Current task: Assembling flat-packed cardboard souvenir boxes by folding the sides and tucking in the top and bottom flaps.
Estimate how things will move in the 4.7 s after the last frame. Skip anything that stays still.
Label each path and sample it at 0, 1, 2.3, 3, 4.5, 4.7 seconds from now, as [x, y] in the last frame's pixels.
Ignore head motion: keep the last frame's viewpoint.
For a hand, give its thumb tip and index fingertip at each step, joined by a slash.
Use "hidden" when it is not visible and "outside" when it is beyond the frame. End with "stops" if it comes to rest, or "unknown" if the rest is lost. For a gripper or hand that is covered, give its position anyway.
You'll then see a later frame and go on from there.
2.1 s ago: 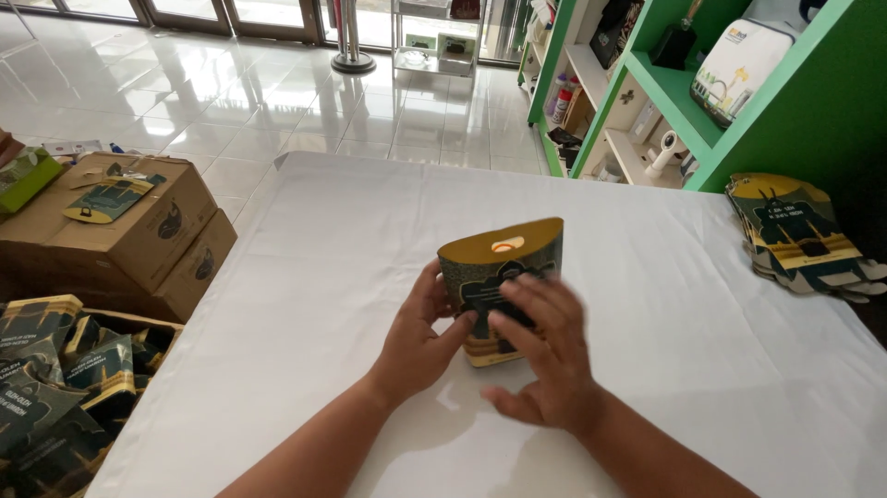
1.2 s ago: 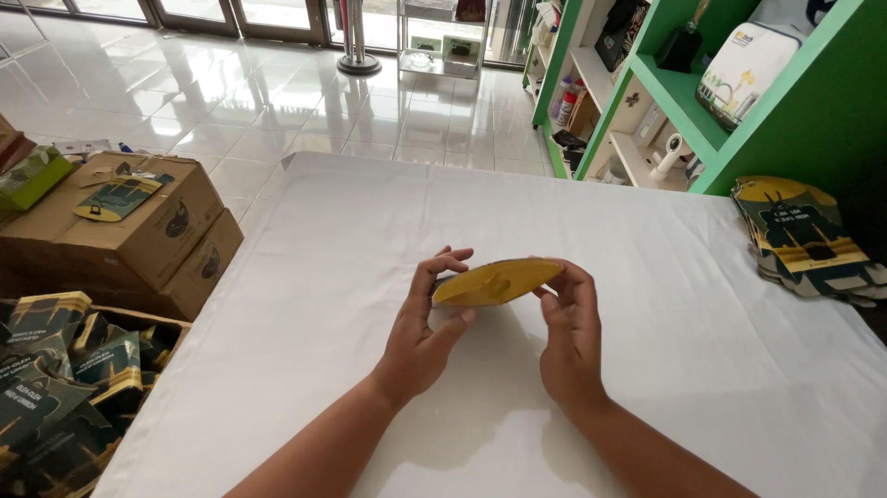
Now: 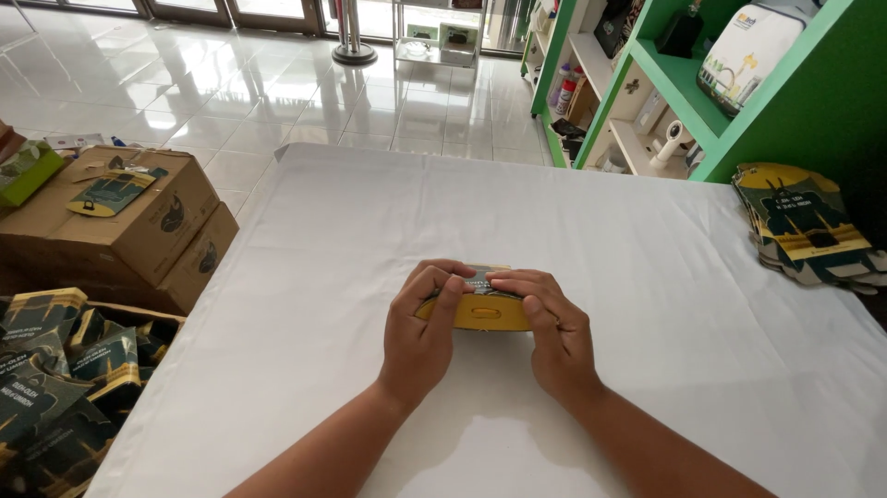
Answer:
green and gold souvenir box with yellow cord: [480, 297] [470, 285] [484, 284] [470, 257] outside outside
left hand: [458, 277]/[470, 291] [482, 324]/[486, 288] [476, 294]/[463, 282] [489, 308]/[467, 268] outside [205, 233]/[179, 201]
right hand: [531, 292]/[493, 287] [499, 309]/[490, 296] [487, 303]/[491, 292] [508, 301]/[518, 248] [539, 294]/[529, 285] [498, 305]/[492, 302]

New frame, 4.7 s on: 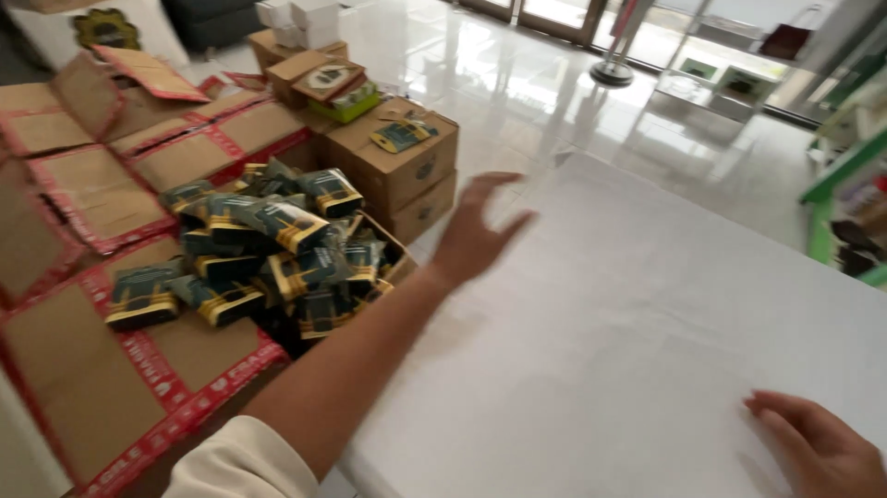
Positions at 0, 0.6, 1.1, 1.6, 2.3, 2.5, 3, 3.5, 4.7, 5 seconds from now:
green and gold souvenir box with black cord: outside outside outside outside [846, 393] [850, 396] [880, 403] outside outside outside
left hand: [531, 213]/[521, 178] [761, 424]/[763, 373] [746, 414]/[746, 369] [746, 412]/[744, 369] [754, 348]/[741, 361] [754, 353]/[741, 364] [765, 357]/[739, 369] [712, 347]/[728, 289] [780, 379]/[791, 317] [795, 420]/[791, 316]
right hand: [761, 412]/[749, 404] [868, 416]/[825, 404] outside outside [785, 407]/[788, 373] [786, 412]/[789, 376] [857, 425]/outside outside/[874, 404] [817, 416]/[835, 364] [798, 427]/[817, 364]

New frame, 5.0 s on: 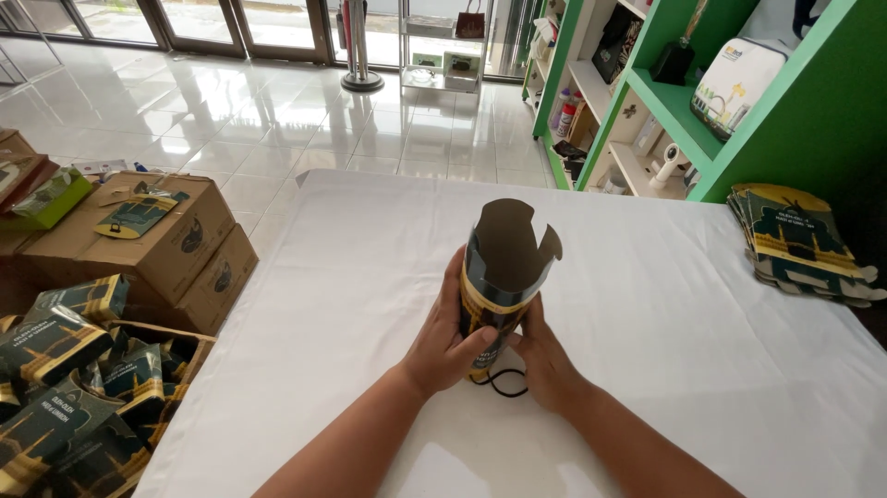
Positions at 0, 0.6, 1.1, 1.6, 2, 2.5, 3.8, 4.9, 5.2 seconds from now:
green and gold souvenir box with black cord: [500, 297] [496, 295] [496, 300] [500, 313] [502, 316] [501, 315] [491, 284] [507, 281] [511, 281]
left hand: [492, 326]/[466, 248] [509, 328]/[463, 246] [514, 337]/[466, 247] [472, 306]/[483, 288] [475, 294]/[493, 292] [470, 297]/[483, 289] [495, 311]/[512, 287] [504, 322]/[496, 288] [500, 320]/[506, 307]
right hand: [506, 326]/[504, 272] [508, 319]/[513, 267] [529, 295]/[533, 261] [524, 309]/[542, 285] [525, 303]/[506, 288] [552, 292]/[549, 283] [510, 326]/[550, 287] [520, 319]/[523, 306] [520, 313]/[524, 306]

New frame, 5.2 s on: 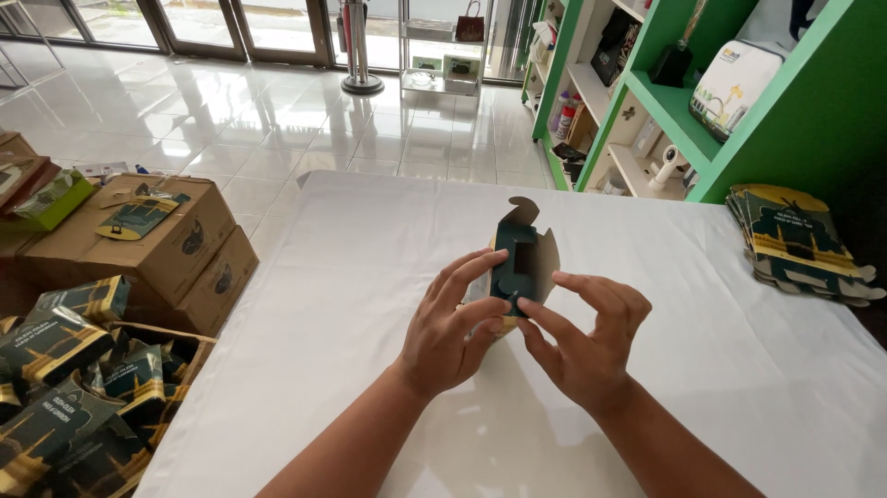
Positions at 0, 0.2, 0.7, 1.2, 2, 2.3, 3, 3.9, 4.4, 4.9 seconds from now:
green and gold souvenir box with black cord: [511, 281] [511, 281] [507, 279] [508, 277] [500, 290] [518, 293] [503, 305] [508, 311] [505, 314] [505, 304]
left hand: [502, 319]/[507, 306] [499, 318]/[497, 306] [497, 313]/[493, 308] [496, 312]/[493, 308] [467, 289]/[461, 239] [513, 319]/[496, 282] [534, 345]/[538, 313] [511, 336]/[509, 322] [514, 338]/[509, 319] [531, 348]/[497, 304]
right hand: [521, 312]/[525, 305] [524, 313]/[531, 310] [521, 311]/[522, 306] [519, 312]/[529, 313] [542, 303]/[543, 290] [564, 279]/[558, 266] [532, 328]/[531, 308] [540, 330]/[508, 313] [533, 323]/[526, 315] [548, 330]/[516, 304]

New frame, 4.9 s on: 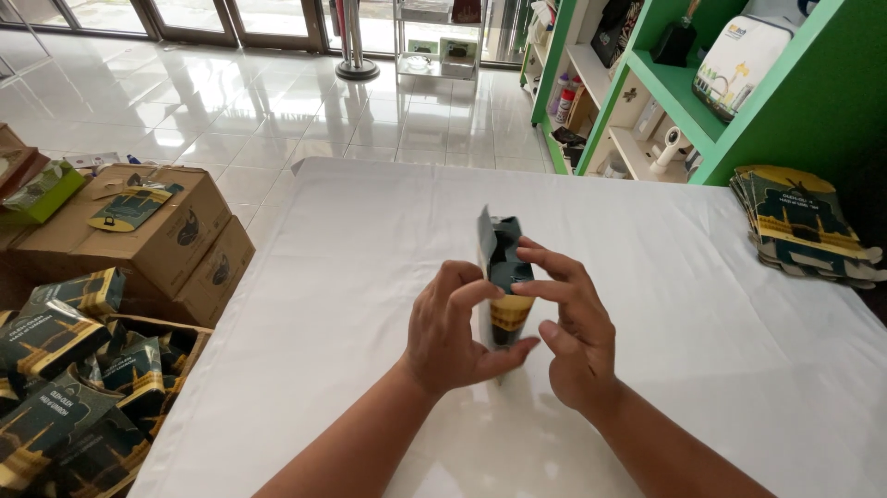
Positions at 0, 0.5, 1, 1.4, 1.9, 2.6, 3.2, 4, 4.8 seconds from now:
green and gold souvenir box with black cord: [504, 293] [527, 262] [528, 273] [527, 274] [527, 273] [511, 273] [498, 272] [492, 269] [498, 261]
left hand: [531, 338]/[496, 293] [485, 296]/[492, 275] [503, 305]/[499, 282] [504, 301]/[497, 281] [506, 302]/[497, 283] [496, 291]/[509, 256] [484, 284]/[504, 251] [500, 290]/[498, 285] [498, 283]/[499, 240]
right hand: [549, 319]/[516, 293] [513, 289]/[524, 276] [527, 278]/[527, 285] [526, 278]/[529, 286] [526, 277]/[529, 292] [527, 279]/[513, 269] [521, 286]/[518, 268] [511, 295]/[512, 264] [524, 287]/[527, 262]

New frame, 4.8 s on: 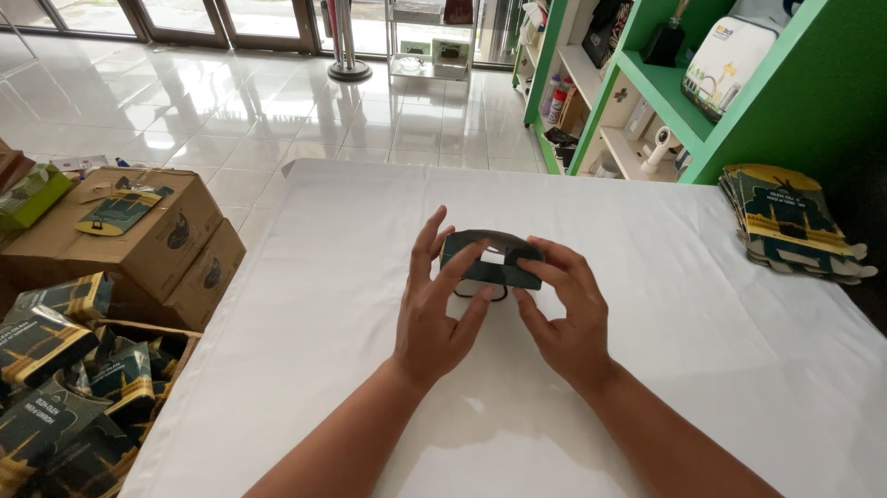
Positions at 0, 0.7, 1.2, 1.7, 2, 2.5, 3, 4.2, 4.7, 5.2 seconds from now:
green and gold souvenir box with black cord: [491, 261] [495, 264] [495, 272] [494, 264] [493, 279] [517, 308] [488, 279] [505, 292] [508, 297] [511, 297]
left hand: [490, 283]/[491, 241] [471, 286]/[465, 258] [473, 284]/[443, 251] [529, 331]/[488, 255] [516, 331]/[487, 269] [523, 389]/[518, 315] [505, 338]/[482, 280] [510, 353]/[489, 294] [517, 359]/[499, 303] [517, 359]/[500, 305]
right hand: [517, 287]/[519, 262] [531, 286]/[533, 264] [517, 301]/[533, 259] [499, 308]/[525, 282] [524, 303]/[525, 253] [562, 282]/[550, 259] [512, 304]/[518, 248] [516, 294]/[531, 274] [535, 283]/[542, 268] [536, 281]/[555, 254]

